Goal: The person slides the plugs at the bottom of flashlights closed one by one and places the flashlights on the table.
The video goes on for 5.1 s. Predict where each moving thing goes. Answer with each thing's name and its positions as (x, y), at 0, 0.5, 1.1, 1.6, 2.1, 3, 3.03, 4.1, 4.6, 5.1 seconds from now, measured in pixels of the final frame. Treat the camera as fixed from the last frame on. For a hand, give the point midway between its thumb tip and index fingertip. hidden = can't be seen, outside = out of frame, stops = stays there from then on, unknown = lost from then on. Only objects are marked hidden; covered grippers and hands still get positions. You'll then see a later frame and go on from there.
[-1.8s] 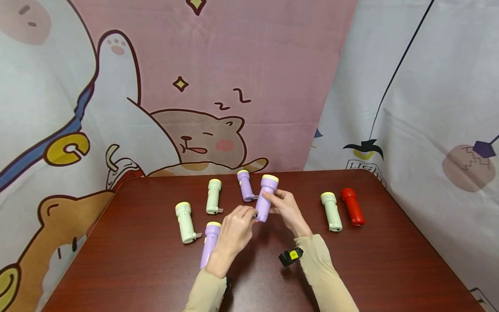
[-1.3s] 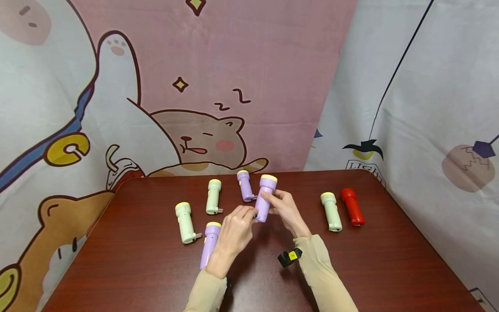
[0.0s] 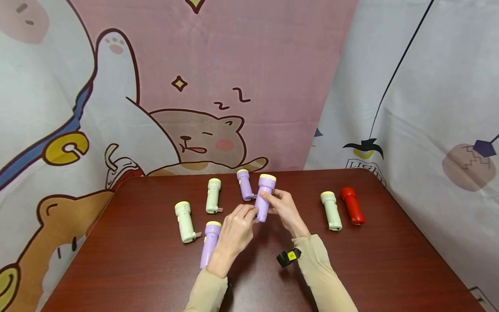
purple flashlight: (264, 198) (264, 198) (264, 198) (264, 198) (264, 199) (264, 199) (264, 199) (282, 198) (298, 201) (309, 207)
left hand: (259, 214) (260, 216) (259, 216) (261, 216) (262, 217) (263, 218) (264, 218) (265, 219) (253, 215) (236, 212)
right hand: (264, 193) (264, 194) (264, 194) (264, 194) (263, 195) (263, 196) (263, 196) (283, 193) (299, 197) (310, 206)

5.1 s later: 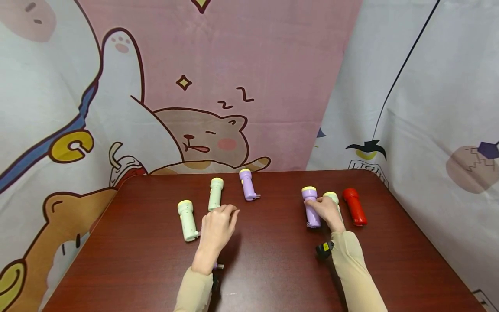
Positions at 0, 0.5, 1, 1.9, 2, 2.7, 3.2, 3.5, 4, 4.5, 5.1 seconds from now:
purple flashlight: (213, 243) (213, 243) (213, 243) (213, 243) (213, 243) (213, 245) (214, 246) (215, 244) (226, 230) (242, 213) (255, 200)
left hand: (239, 211) (219, 210) (200, 212) (189, 220) (188, 221) (190, 217) (191, 217) (192, 216) (198, 214) (219, 214) (242, 209)
right hand: (313, 206) (316, 211) (317, 211) (253, 212) (242, 219) (215, 246) (213, 246) (215, 245) (226, 230) (242, 211) (256, 198)

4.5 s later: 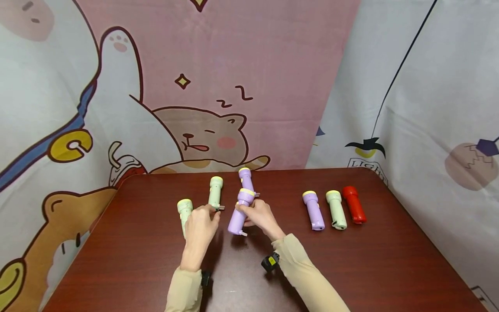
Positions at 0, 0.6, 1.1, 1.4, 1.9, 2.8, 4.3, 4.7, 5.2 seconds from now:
purple flashlight: (241, 211) (254, 198) (259, 196) (262, 195) stops
left hand: (219, 213) (242, 208) (257, 213) (261, 215) stops
right hand: (241, 209) (256, 197) (260, 196) stops

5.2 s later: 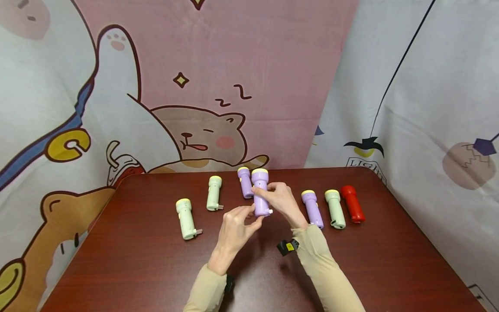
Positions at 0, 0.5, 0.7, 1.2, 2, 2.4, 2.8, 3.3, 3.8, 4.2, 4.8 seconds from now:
purple flashlight: (261, 192) (262, 192) (263, 192) (263, 192) (266, 195) (276, 197) (287, 201) (288, 207) (289, 210) (291, 211) (293, 209)
left hand: (261, 213) (261, 214) (261, 214) (261, 214) (264, 218) (261, 217) (258, 217) (256, 217) (256, 216) (234, 205) (190, 204)
right hand: (260, 194) (261, 194) (262, 194) (263, 194) (266, 196) (276, 196) (287, 202) (288, 208) (290, 210) (292, 209) (267, 193)

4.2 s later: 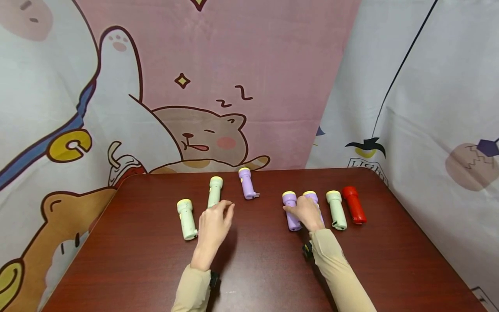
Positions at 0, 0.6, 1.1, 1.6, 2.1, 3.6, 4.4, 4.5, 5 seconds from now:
pale green flashlight: (187, 219) (187, 219) (187, 219) (187, 219) (187, 219) (229, 197) (243, 190) stops
left hand: (234, 205) (191, 204) (174, 210) (171, 212) (171, 211) (227, 205) (243, 208) stops
right hand: (294, 210) (268, 194) (210, 202) (191, 222) (188, 225) (230, 200) (243, 192) stops

